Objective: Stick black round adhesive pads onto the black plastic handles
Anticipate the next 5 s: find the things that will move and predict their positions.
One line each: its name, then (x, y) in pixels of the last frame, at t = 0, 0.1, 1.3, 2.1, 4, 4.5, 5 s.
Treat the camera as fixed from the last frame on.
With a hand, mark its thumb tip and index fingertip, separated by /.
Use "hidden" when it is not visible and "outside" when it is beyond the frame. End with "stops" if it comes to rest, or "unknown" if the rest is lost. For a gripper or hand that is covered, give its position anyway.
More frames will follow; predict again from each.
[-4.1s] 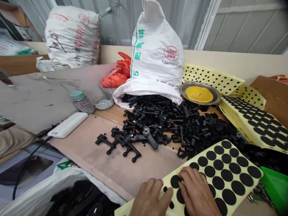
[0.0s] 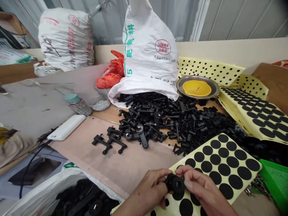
yellow sheet of black round pads: (205, 175) (205, 175) (205, 175) (205, 175) (205, 175) (205, 175) (186, 192)
black plastic crank handle: (171, 183) (171, 184) (170, 188) (170, 189) (150, 210) hidden hidden
black round adhesive pad: (178, 184) (178, 184) (177, 185) (177, 186) (152, 197) hidden hidden
left hand: (167, 189)/(178, 181) (168, 185)/(179, 180) (171, 180)/(180, 186) (171, 179)/(178, 184) (144, 204)/(159, 197) unknown

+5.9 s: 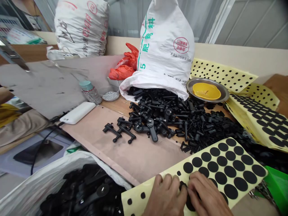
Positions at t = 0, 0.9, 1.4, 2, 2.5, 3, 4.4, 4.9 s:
yellow sheet of black round pads: (202, 178) (215, 174) stops
black plastic crank handle: (112, 131) (132, 139) (129, 144) (172, 178) (175, 183) (176, 183) (170, 181) (136, 200)
black round adhesive pad: (183, 187) hidden hidden (192, 183) (187, 181) (187, 181) (179, 180) (144, 198)
left hand: (182, 192)/(180, 188) (138, 138)/(137, 129) (126, 150)/(130, 139) (178, 180)/(178, 167) (177, 176)/(180, 168) (181, 174)/(184, 171) (181, 179)/(179, 175) (146, 207)/(146, 193)

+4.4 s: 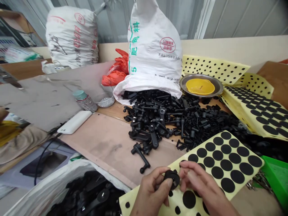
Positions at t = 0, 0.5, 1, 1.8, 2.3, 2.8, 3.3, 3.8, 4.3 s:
yellow sheet of black round pads: (205, 170) (205, 170) (198, 178) (199, 174) stops
black plastic crank handle: (166, 181) (134, 204) hidden hidden hidden hidden hidden hidden hidden
black plastic crank handle: (142, 157) (142, 157) (142, 157) (142, 155) (140, 162) (172, 182) (174, 184) (174, 186) (172, 186)
black round adhesive pad: (172, 179) (139, 200) hidden hidden hidden hidden hidden hidden hidden
black round adhesive pad: (189, 199) (189, 199) (189, 199) hidden hidden (192, 188) (187, 183) (185, 185) (184, 186)
left hand: (174, 179)/(174, 174) (141, 209)/(142, 195) (138, 179)/(140, 166) (146, 165)/(147, 162) (137, 174)/(138, 151) (178, 196)/(177, 172) (175, 196)/(181, 175) (171, 197)/(180, 174) (172, 198)/(181, 177)
right hand: (187, 170)/(179, 167) (182, 199)/(176, 193) (198, 198)/(191, 196) unknown

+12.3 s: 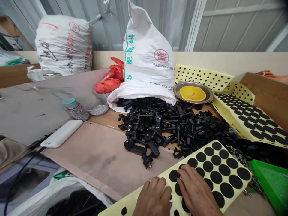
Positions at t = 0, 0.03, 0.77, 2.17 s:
yellow sheet of black round pads: (191, 185) (191, 184) (192, 184) (204, 177)
black round adhesive pad: (174, 176) (174, 176) (173, 175) (181, 182)
left hand: (162, 196)/(170, 193) (163, 195)/(170, 191) (169, 183)/(174, 180) (144, 169)/(150, 167)
right hand: (181, 177)/(177, 176) (181, 177)/(177, 176) (182, 178)/(177, 177) (186, 181)/(190, 188)

